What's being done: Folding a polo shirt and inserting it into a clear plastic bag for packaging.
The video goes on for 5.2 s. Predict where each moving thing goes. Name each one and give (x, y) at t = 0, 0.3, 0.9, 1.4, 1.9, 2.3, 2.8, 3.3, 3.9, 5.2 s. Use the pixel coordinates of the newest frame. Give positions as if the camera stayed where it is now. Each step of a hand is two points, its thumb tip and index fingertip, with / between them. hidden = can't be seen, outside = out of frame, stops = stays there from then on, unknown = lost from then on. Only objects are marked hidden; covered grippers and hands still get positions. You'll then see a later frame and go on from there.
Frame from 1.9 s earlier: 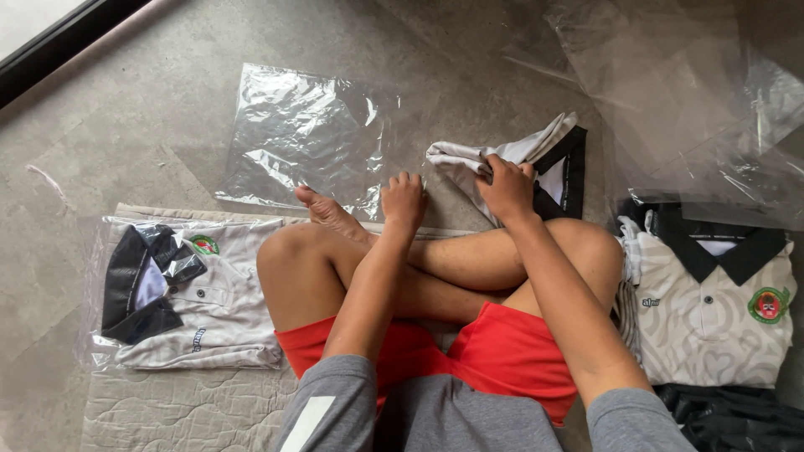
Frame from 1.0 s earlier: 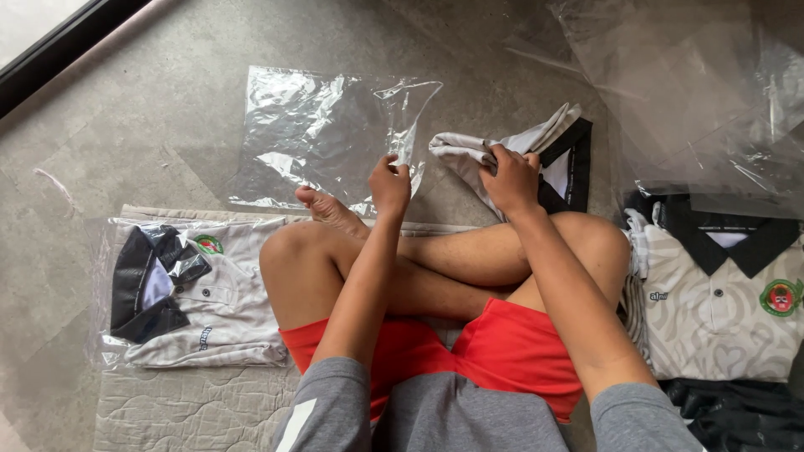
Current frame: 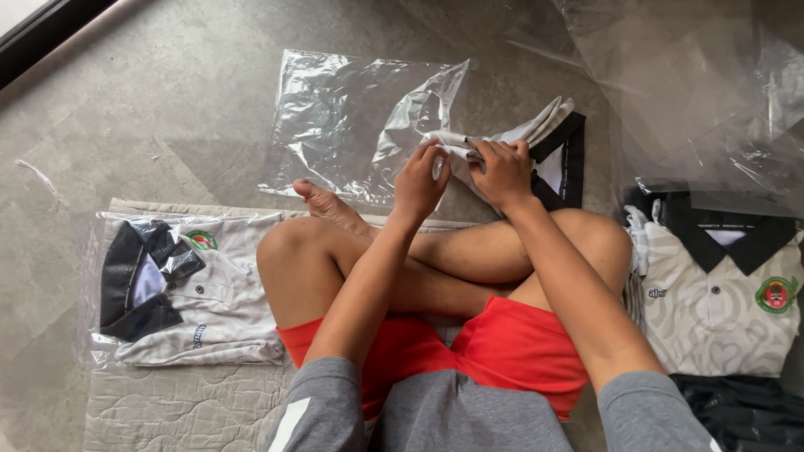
white polo shirt with black collar: (528, 151) (525, 153) (500, 150) (496, 150) (500, 151) (490, 150) (489, 140) (484, 148) (491, 143) (464, 133)
clear plastic bag: (362, 128) (371, 122) (368, 109) (358, 107) (364, 106) (364, 108) (367, 106) (366, 105) (375, 111) (350, 115)
left hand: (444, 163)/(443, 159) (446, 156)/(447, 153) (460, 148)/(459, 145) (458, 149)/(458, 148) (464, 152)/(463, 150) (466, 165)/(461, 159) (465, 161)/(461, 152) (471, 173)/(461, 165) (487, 165)/(482, 141) (468, 156)/(464, 151)
right hand: (470, 162)/(474, 149) (469, 155)/(470, 146) (463, 142)/(472, 140) (452, 152)/(454, 141) (454, 148)/(457, 129) (462, 144)/(457, 111) (463, 111)/(457, 93) (413, 192)/(398, 154) (429, 148)/(443, 101) (404, 136)/(402, 92)

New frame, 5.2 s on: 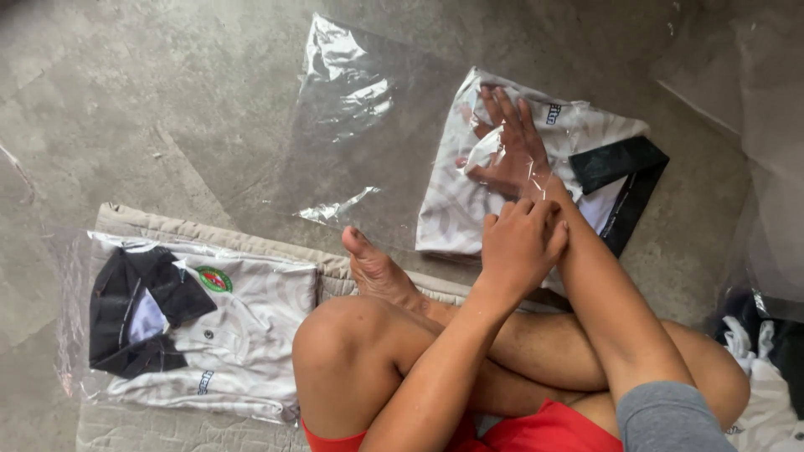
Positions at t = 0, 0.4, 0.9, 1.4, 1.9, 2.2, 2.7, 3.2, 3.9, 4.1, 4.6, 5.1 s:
white polo shirt with black collar: (540, 173) (519, 187) (483, 176) (479, 169) (522, 172) (525, 171) (506, 162) (525, 162) (535, 164) stops
clear plastic bag: (408, 144) (404, 169) (389, 187) (402, 147) (430, 113) (430, 102) (446, 114) (449, 119) (414, 111) (412, 102) stops
left hand: (563, 226)/(554, 213) (521, 230)/(507, 229) (480, 247)/(453, 278) (452, 217)/(434, 227) (459, 213)/(446, 216) (463, 214)/(453, 213) (488, 232)/(479, 223) (480, 227)/(476, 224) (436, 201)/(423, 200) (440, 197)/(427, 198) (449, 186)/(438, 188) (449, 188)/(439, 188)
right hand: (464, 167)/(468, 112) (497, 197)/(494, 155) (566, 191)/(588, 172) (547, 202)/(552, 202) (560, 210)/(569, 210) (546, 217)/(562, 213) (544, 207)/(557, 207) (564, 213)/(579, 207) (486, 216)/(478, 203) (481, 203)/(478, 194) (485, 193)/(488, 186) (485, 191)/(487, 194)

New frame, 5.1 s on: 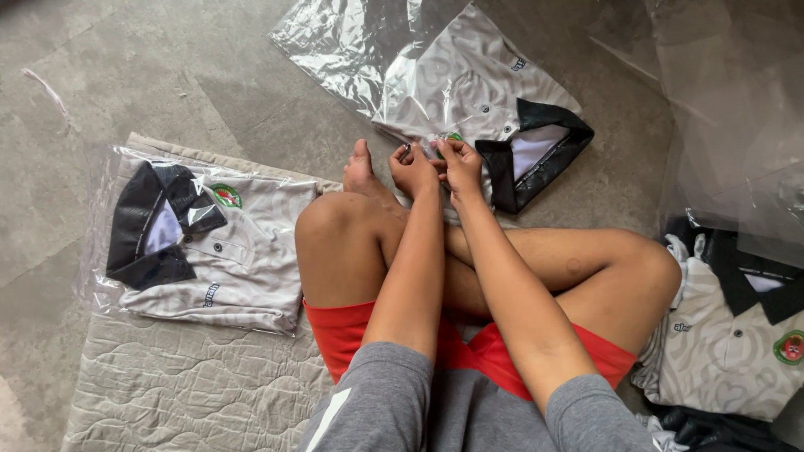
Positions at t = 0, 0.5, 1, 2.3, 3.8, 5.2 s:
left hand: (413, 146)/(406, 148) (444, 137)/(435, 119) (432, 132)/(427, 106) (430, 137)/(423, 110) stops
right hand: (440, 140)/(443, 145) (445, 140)/(453, 134) (452, 154)/(449, 143) (462, 158)/(461, 159) (443, 180)/(447, 177) (459, 161)/(457, 162)

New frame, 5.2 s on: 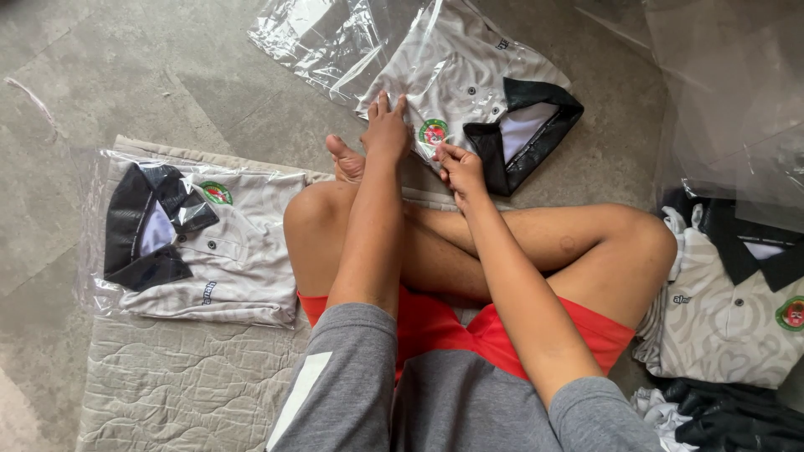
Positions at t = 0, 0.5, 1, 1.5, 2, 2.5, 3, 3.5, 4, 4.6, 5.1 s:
white polo shirt with black collar: (471, 93) (471, 94) (471, 95) (470, 95) (471, 94) (471, 96) (470, 96) (467, 97) (468, 89) (468, 99) (488, 99)
clear plastic bag: (367, 53) (367, 54) (367, 56) (368, 55) (368, 55) (368, 57) (369, 57) (370, 50) (372, 41) (388, 38) (410, 32)
left hand: (411, 126)/(403, 97) (410, 127)/(402, 98) (410, 126)/(402, 99) (409, 128)/(402, 98) (408, 127)/(402, 97) (409, 128)/(402, 99) (409, 129)/(402, 100) (408, 129)/(401, 100) (410, 125)/(401, 98) (432, 125)/(423, 94) (473, 141)/(473, 121)
right hand: (441, 146)/(439, 148) (442, 147)/(439, 151) (442, 151)/(438, 158) (430, 160)/(431, 156) (436, 157)/(434, 160) (426, 161)/(430, 161) (430, 161)/(436, 158) (436, 152)/(436, 153) (463, 130)/(462, 131) (544, 59)/(540, 70) (547, 48)/(547, 61)

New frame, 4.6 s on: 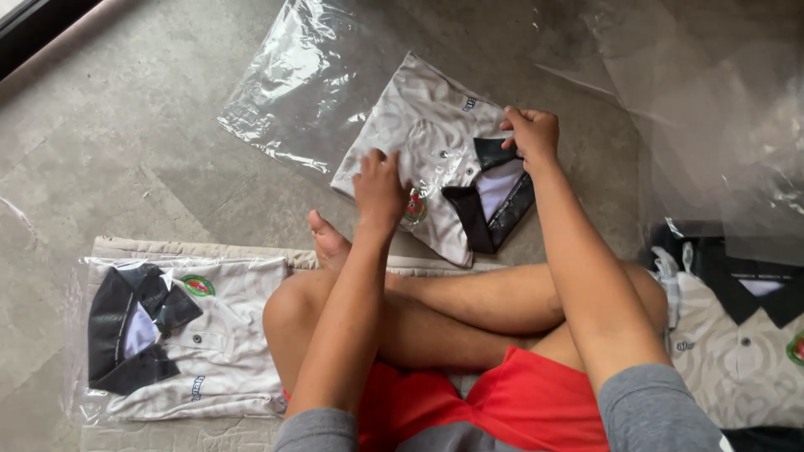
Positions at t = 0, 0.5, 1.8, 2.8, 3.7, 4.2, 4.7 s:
white polo shirt with black collar: (440, 158) (459, 157) (425, 162) (382, 138) (371, 111) (368, 99) (376, 101)
clear plastic bag: (354, 110) (375, 102) (342, 113) (325, 84) (338, 77) (339, 75) (348, 72)
left hand: (408, 187)/(396, 158) (450, 198)/(448, 179) (432, 191)/(424, 169) (390, 159)/(386, 161) (334, 159)/(311, 156) (339, 160)/(312, 153) (326, 164)/(311, 161)
right hand: (509, 111)/(507, 121) (511, 99)/(513, 111) (445, 235)/(437, 188) (387, 216)/(394, 170) (372, 187)/(370, 137) (365, 175)/(376, 133) (469, 98)/(474, 83)

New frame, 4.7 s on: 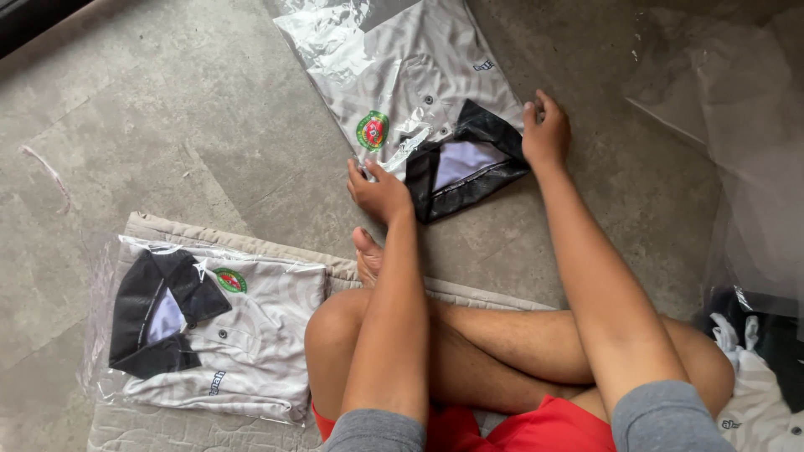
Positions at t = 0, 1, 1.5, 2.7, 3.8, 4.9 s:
white polo shirt with black collar: (427, 103) (454, 160) (448, 170) (447, 178) (458, 191) (447, 177)
clear plastic bag: (402, 69) (446, 112) (441, 117) (440, 131) (453, 143) (442, 132)
left hand: (368, 165)/(353, 160) (387, 181)/(383, 177) (387, 191)/(376, 190) (399, 199)/(379, 191) (435, 215)/(415, 188) (439, 207)/(440, 207)
right hand: (525, 108)/(532, 93) (526, 167)/(529, 165) (523, 178)/(525, 171) (494, 209)/(513, 195) (473, 234)/(475, 218) (451, 256)/(461, 223)

